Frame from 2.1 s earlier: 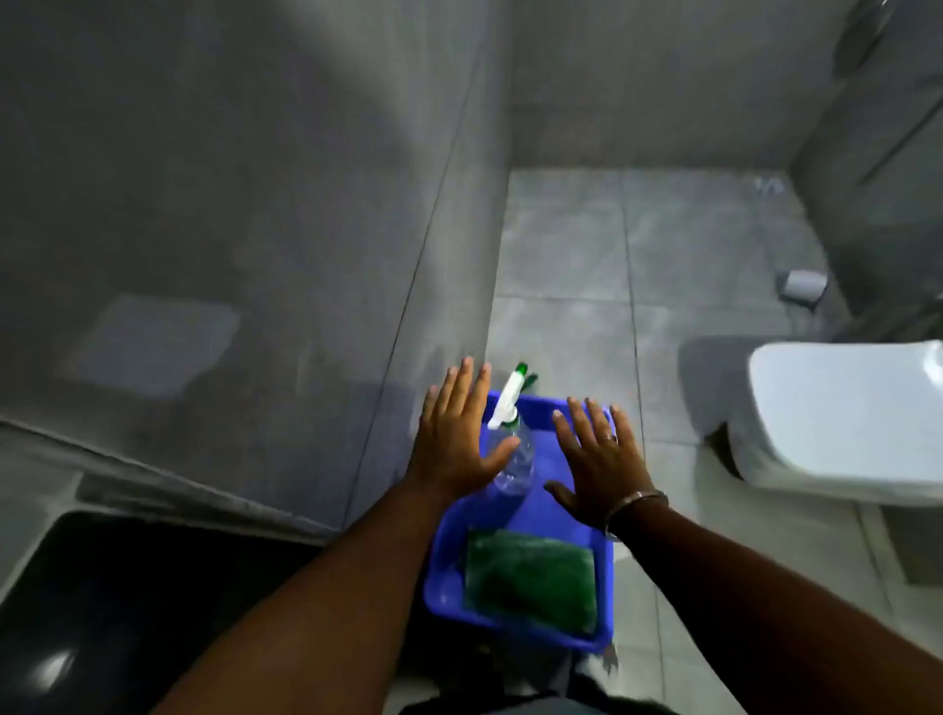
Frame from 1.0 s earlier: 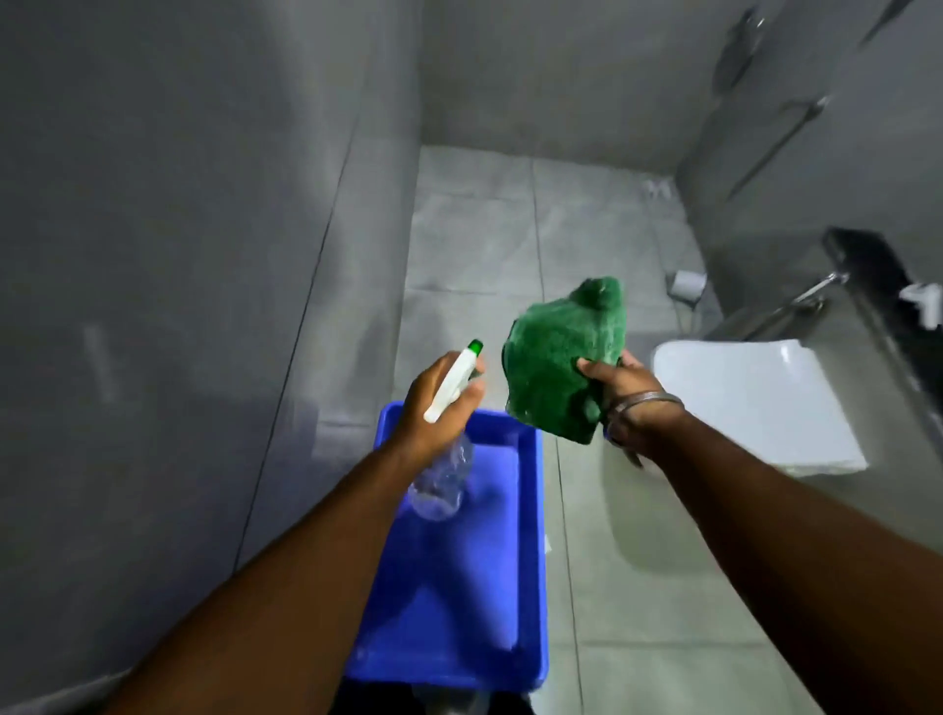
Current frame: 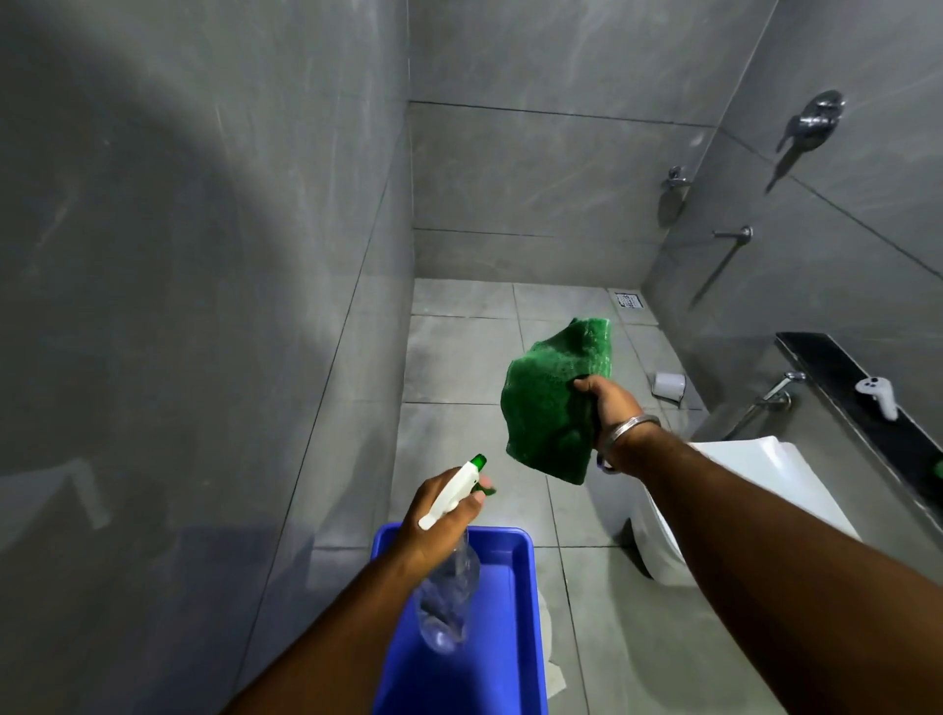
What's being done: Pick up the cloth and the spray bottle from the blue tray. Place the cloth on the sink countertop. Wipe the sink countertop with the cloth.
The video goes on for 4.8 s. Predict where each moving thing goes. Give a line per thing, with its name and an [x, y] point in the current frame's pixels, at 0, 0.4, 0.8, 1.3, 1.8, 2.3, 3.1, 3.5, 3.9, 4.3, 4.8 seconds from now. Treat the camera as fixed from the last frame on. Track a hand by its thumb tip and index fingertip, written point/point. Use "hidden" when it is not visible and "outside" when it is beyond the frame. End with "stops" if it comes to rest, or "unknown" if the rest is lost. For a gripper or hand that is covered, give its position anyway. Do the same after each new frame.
green cloth: [554, 401] [549, 423] [545, 472] [511, 619] outside outside outside outside outside outside outside
clear spray bottle with white and green nozzle: [448, 569] [443, 578] [431, 575] stops
left hand: [480, 491]/[488, 482] [473, 490]/[474, 490] [445, 529]/[426, 496] [432, 644]/[416, 617] outside outside outside outside outside outside outside
right hand: [573, 385]/[565, 383] [566, 404]/[558, 401] [565, 457]/[556, 454] [516, 614]/[498, 575] outside outside outside outside outside outside outside

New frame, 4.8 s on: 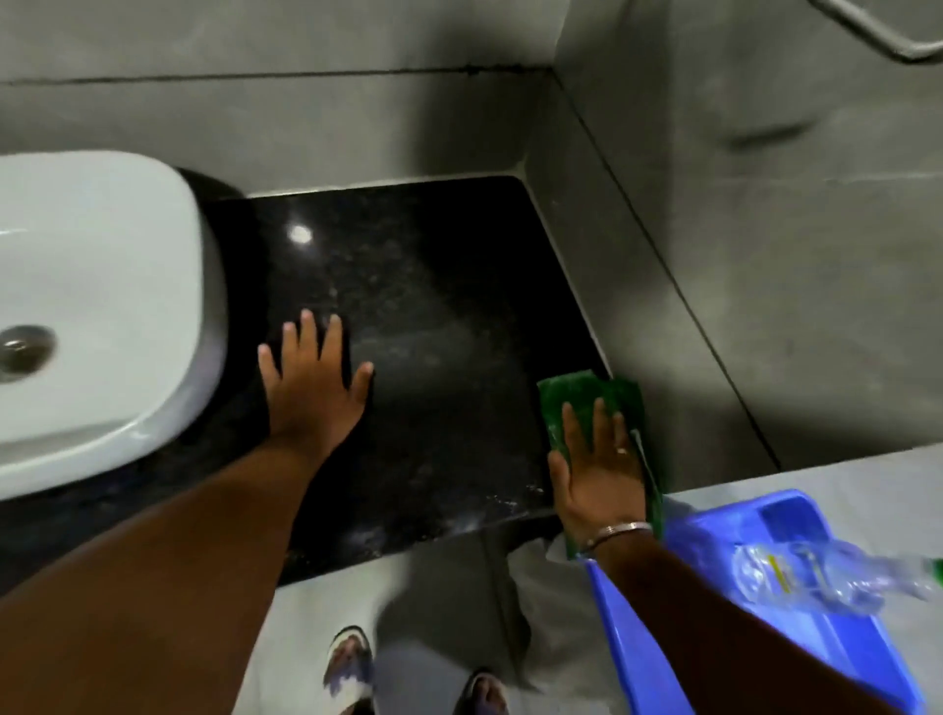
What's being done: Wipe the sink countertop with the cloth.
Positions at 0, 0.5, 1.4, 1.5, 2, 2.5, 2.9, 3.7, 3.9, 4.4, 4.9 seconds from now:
green cloth: [598, 454] [597, 445] [248, 538] [196, 548] [124, 586] outside [144, 565] outside outside outside outside
left hand: [364, 370]/[332, 327] [315, 388]/[290, 347] outside outside outside outside outside outside outside outside outside
right hand: [555, 453]/[571, 410] [570, 449]/[580, 401] [146, 582]/[203, 508] [87, 600]/[156, 521] [35, 638]/[91, 564] outside [52, 617]/[105, 535] outside outside outside outside

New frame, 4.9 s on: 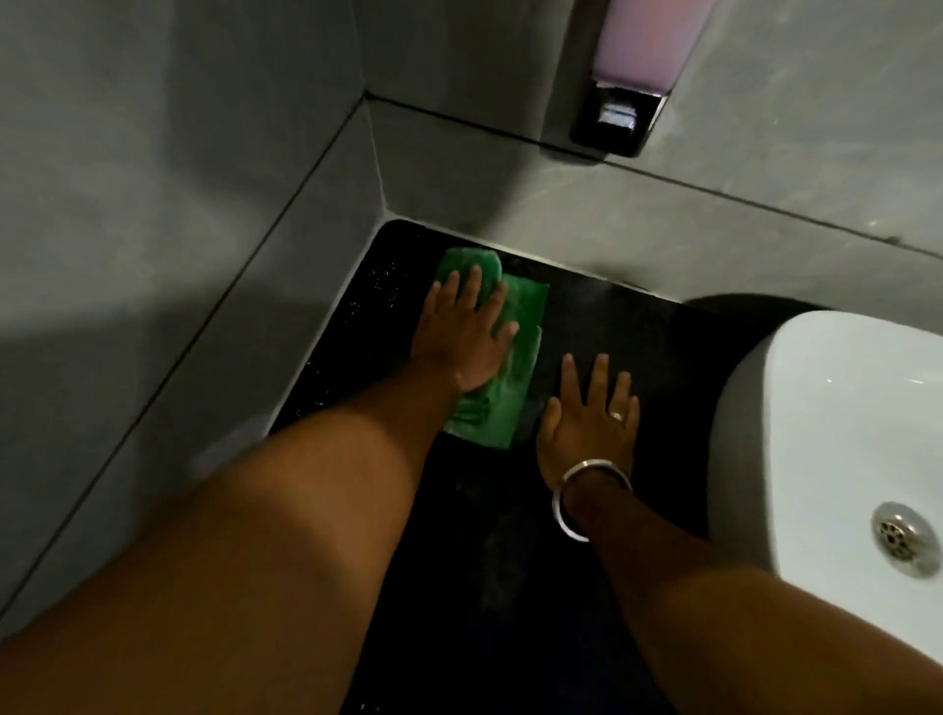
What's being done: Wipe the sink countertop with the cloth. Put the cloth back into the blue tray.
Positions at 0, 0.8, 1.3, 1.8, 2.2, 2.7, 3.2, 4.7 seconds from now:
green cloth: [489, 348] [438, 282] [299, 596] [291, 588] [499, 663] [445, 642] [344, 515] outside
left hand: [507, 325]/[490, 282] [441, 263]/[402, 227] [300, 570]/[259, 510] [273, 592]/[253, 528] [480, 699]/[471, 617] [457, 661]/[428, 579] [374, 490]/[349, 432] outside/[410, 700]
right hand: [554, 408]/[573, 363] [555, 406]/[575, 359] [556, 404]/[575, 361] [555, 400]/[576, 359] [553, 399]/[575, 357] [550, 403]/[576, 359] [547, 406]/[574, 360] outside/[518, 687]

